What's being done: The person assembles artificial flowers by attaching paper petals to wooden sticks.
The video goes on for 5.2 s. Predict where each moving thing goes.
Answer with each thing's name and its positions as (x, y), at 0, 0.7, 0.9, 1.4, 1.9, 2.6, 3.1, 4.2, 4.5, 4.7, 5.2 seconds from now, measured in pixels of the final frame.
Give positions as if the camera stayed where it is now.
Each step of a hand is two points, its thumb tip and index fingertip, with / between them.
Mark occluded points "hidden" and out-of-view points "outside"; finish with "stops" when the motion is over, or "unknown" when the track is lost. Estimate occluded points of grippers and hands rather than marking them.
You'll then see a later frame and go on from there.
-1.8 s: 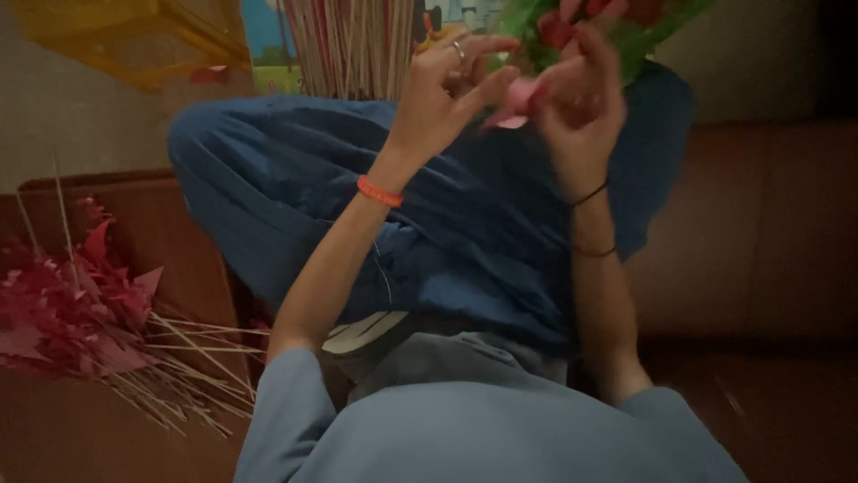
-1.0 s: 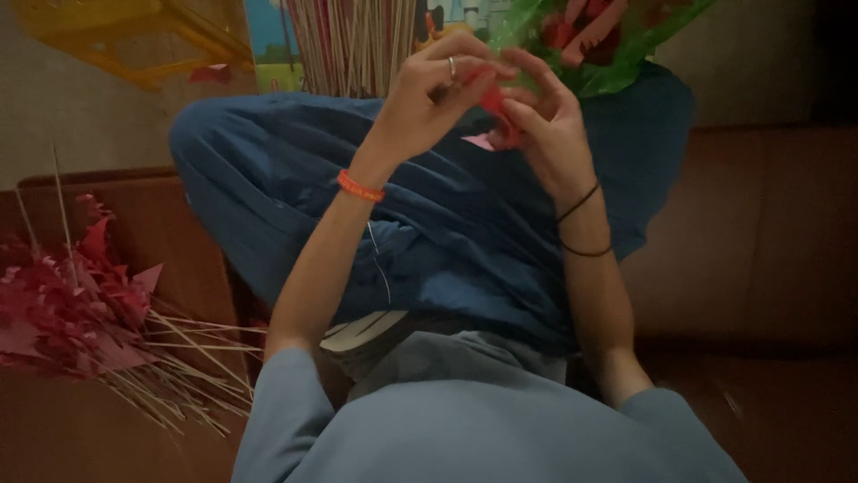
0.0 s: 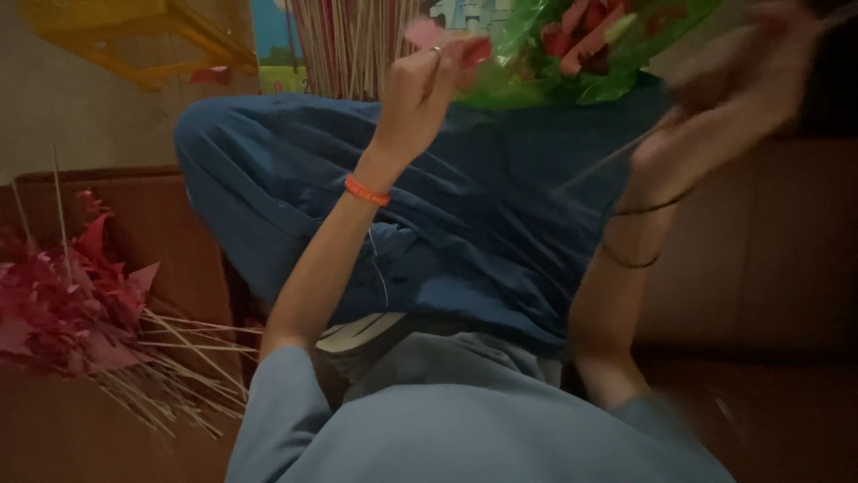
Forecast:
red and pink paper petal strip: (453, 46) (424, 35) (429, 44) (463, 96) (442, 92) (418, 24) (410, 16) (399, 29) (414, 37) (420, 46) (426, 54)
thin wooden stick: (657, 131) (514, 137) (521, 127) (537, 49) (548, 114) (555, 89) (663, 14) (560, 117) (554, 151) (574, 168) (542, 177)
left hand: (467, 65)/(478, 58) (472, 68)/(469, 30) (461, 69)/(456, 24) (428, 63)/(424, 30) (445, 99)/(450, 82) (411, 30)/(414, 10) (406, 27)/(409, 7) (401, 24)/(404, 4) (406, 26)/(411, 13) (410, 37)/(416, 15) (420, 44)/(429, 22)
right hand: (759, 73)/(724, 48) (461, 101)/(510, 25) (470, 93)/(521, 20) (492, 100)/outside (501, 72)/outside outside/(531, 13) (538, 8)/(528, 17) (540, 20)/(538, 9) (530, 71)/(520, 50) (536, 86)/(525, 64) (511, 133)/(498, 118)

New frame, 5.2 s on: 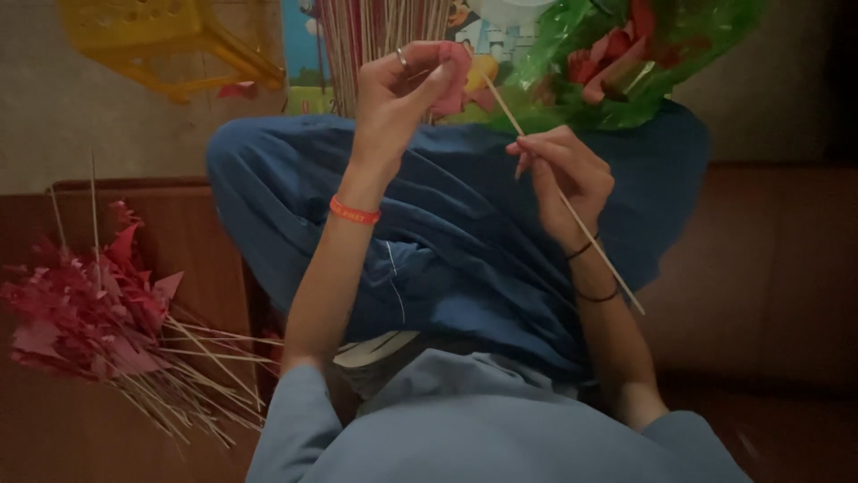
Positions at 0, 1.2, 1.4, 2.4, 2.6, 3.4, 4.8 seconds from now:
red and pink paper petal strip: (452, 76) (454, 93) (457, 87) (433, 84) (432, 84) (426, 75) (448, 76)
thin wooden stick: (563, 196) (558, 192) (557, 192) (538, 122) (538, 112) (542, 105) (496, 86)
left hand: (447, 67)/(456, 46) (449, 76)/(458, 58) (448, 78)/(456, 56) (424, 70)/(425, 53) (426, 73)/(423, 59) (433, 80)/(429, 64) (437, 70)/(431, 49)
right hand: (533, 153)/(521, 138) (530, 161)/(515, 149) (522, 168)/(521, 135) (529, 115)/(514, 111) (528, 105)/(521, 97) (527, 103)/(525, 88) (472, 83)/(485, 32)

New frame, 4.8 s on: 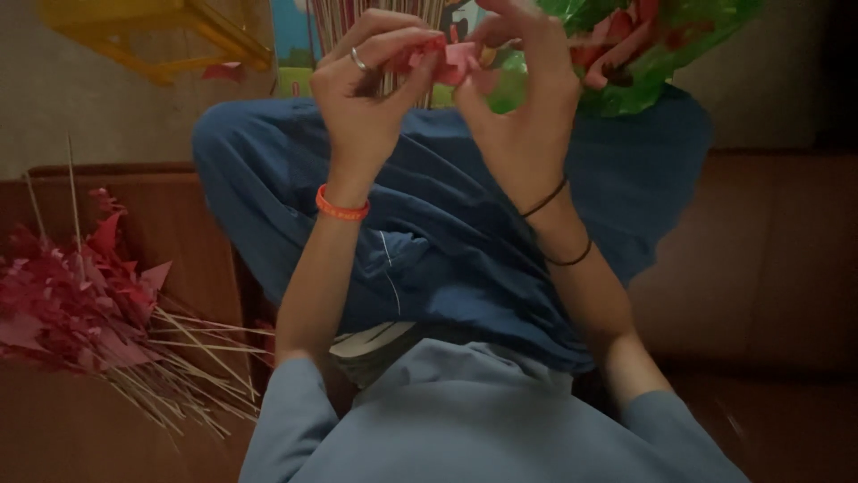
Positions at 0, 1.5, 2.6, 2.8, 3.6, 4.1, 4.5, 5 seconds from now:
red and pink paper petal strip: (445, 59) (400, 57) (402, 56) (403, 54) (441, 71) (448, 83) (435, 91) (438, 79)
thin wooden stick: (496, 70) (537, 91) (521, 99) (461, 87) hidden hidden hidden (476, 111)
left hand: (434, 52)/(427, 29) (406, 55)/(383, 12) (408, 61)/(382, 17) (401, 58)/(384, 22) (446, 82)/(429, 22) (437, 84)/(429, 45) (468, 104)/(430, 39) (457, 90)/(445, 58)
right hand: (471, 66)/(486, 11) (483, 84)/(486, 66) (487, 91)/(484, 76) (482, 118)/(465, 98) (480, 113)/(493, 78) (488, 110)/(502, 69) (494, 109)/(511, 66) (480, 114)/(540, 61)

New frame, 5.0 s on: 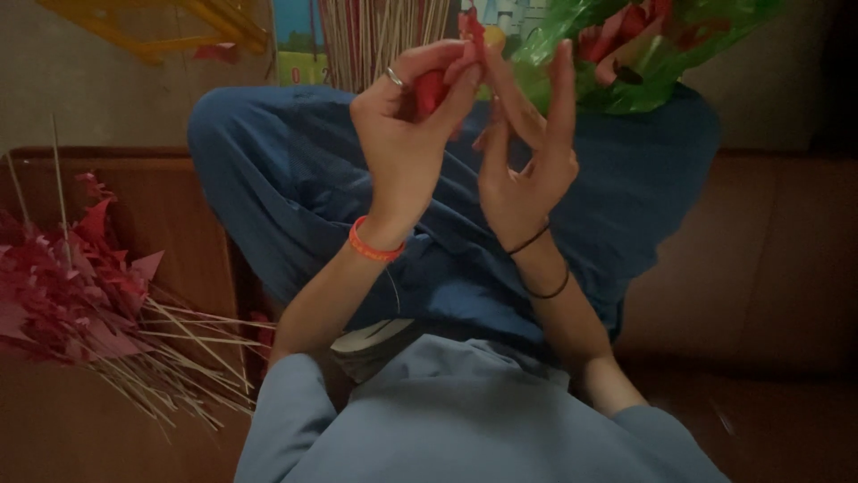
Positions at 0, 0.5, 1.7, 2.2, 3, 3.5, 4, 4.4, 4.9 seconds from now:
red and pink paper petal strip: (453, 64) (462, 74) (495, 67) (486, 64) (457, 72) (462, 95) (466, 91) (465, 101) (473, 86)
thin wooden stick: (492, 101) (502, 157) (519, 146) (512, 146) (497, 81) (488, 78) (483, 93) hidden hidden
left hand: (471, 77)/(460, 41) (476, 85)/(465, 44) (491, 102)/(487, 72) (473, 89)/(476, 64) (448, 77)/(451, 33) (426, 55)/(454, 33) (457, 67)/(467, 43) (455, 86)/(460, 77) (455, 85)/(448, 63)
right hand: (495, 104)/(567, 51) (512, 104)/(528, 68) (537, 86)/(499, 145) (520, 93)/(485, 140) (497, 96)/(517, 38) (488, 95)/(516, 43) (486, 105)/(507, 49) (473, 128)/(483, 61) (447, 134)/(501, 47)

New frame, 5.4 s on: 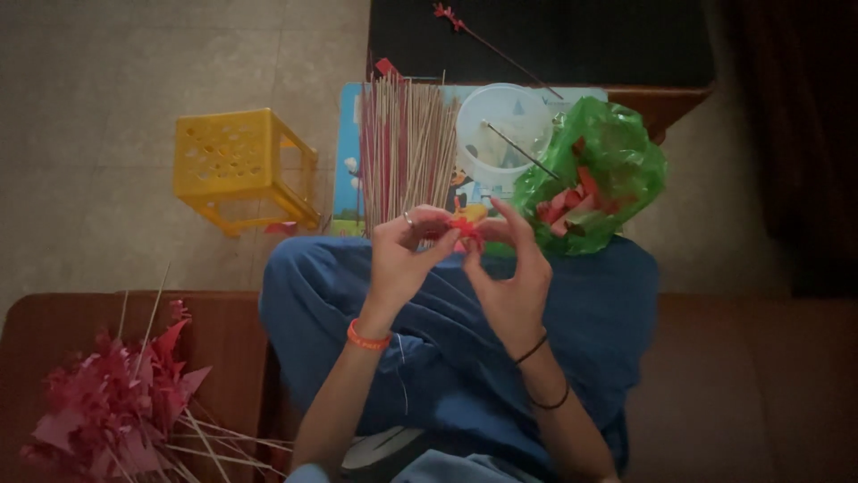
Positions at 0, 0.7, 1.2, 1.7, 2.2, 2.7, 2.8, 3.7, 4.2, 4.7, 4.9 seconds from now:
red and pink paper petal strip: (465, 231) (461, 243) (464, 249) (467, 254) (470, 251) (474, 249) (474, 250) (473, 245) (468, 245) (431, 209) (426, 207)
thin wooden stick: hidden hidden (497, 308) (497, 313) (499, 309) (503, 310) (503, 312) (494, 301) (474, 278) (456, 258) (454, 262)
left hand: (456, 235)/(454, 220) (454, 237)/(450, 220) (448, 247)/(448, 232) (447, 250)/(449, 235) (453, 252)/(452, 240) (464, 260)/(459, 239) (464, 257)/(460, 238) (463, 257)/(458, 217) (462, 252)/(461, 238) (411, 205)/(409, 193) (401, 199)/(398, 185)
right hand: (471, 249)/(498, 199) (469, 249)/(483, 197) (471, 252)/(476, 210) (470, 253)/(473, 213) (467, 250)/(471, 218) (471, 248)/(478, 214) (470, 248)/(480, 214) (473, 249)/(483, 215) (468, 252)/(486, 213) (452, 284)/(457, 241) (457, 286)/(453, 272)

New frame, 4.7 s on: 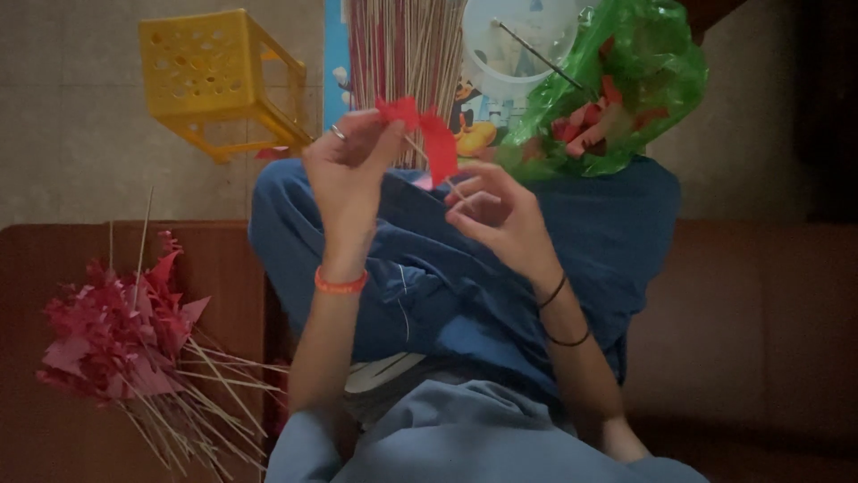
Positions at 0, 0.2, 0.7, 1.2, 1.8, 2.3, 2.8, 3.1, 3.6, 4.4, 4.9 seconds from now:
red and pink paper petal strip: (424, 134) (417, 132) (416, 136) (415, 146) (420, 154) (412, 155) (415, 156) (411, 163) (433, 185) (444, 164) (456, 177)
thin wooden stick: (456, 192) (456, 195) (477, 187) (484, 187) (486, 194) (483, 194) (486, 188) (488, 189) (483, 196) (492, 177) (472, 177)
left hand: (400, 131)/(395, 115) (387, 124)/(382, 107) (386, 132)/(386, 121) (394, 143)/(385, 117) (403, 154)/(372, 103) (402, 157)/(325, 93) (404, 156)/(325, 86) (409, 164)/(325, 81) (420, 183)/(358, 96) (438, 172)/(377, 94) (440, 174)/(395, 100)
right hand: (453, 220)/(457, 171) (460, 221)/(455, 206) (486, 197)/(479, 179) (499, 197)/(496, 180) (498, 205)/(496, 190) (492, 204)/(495, 189) (504, 191)/(494, 177) (501, 193)/(499, 181) (501, 205)/(505, 174) (480, 182)/(468, 135) (470, 182)/(462, 150)

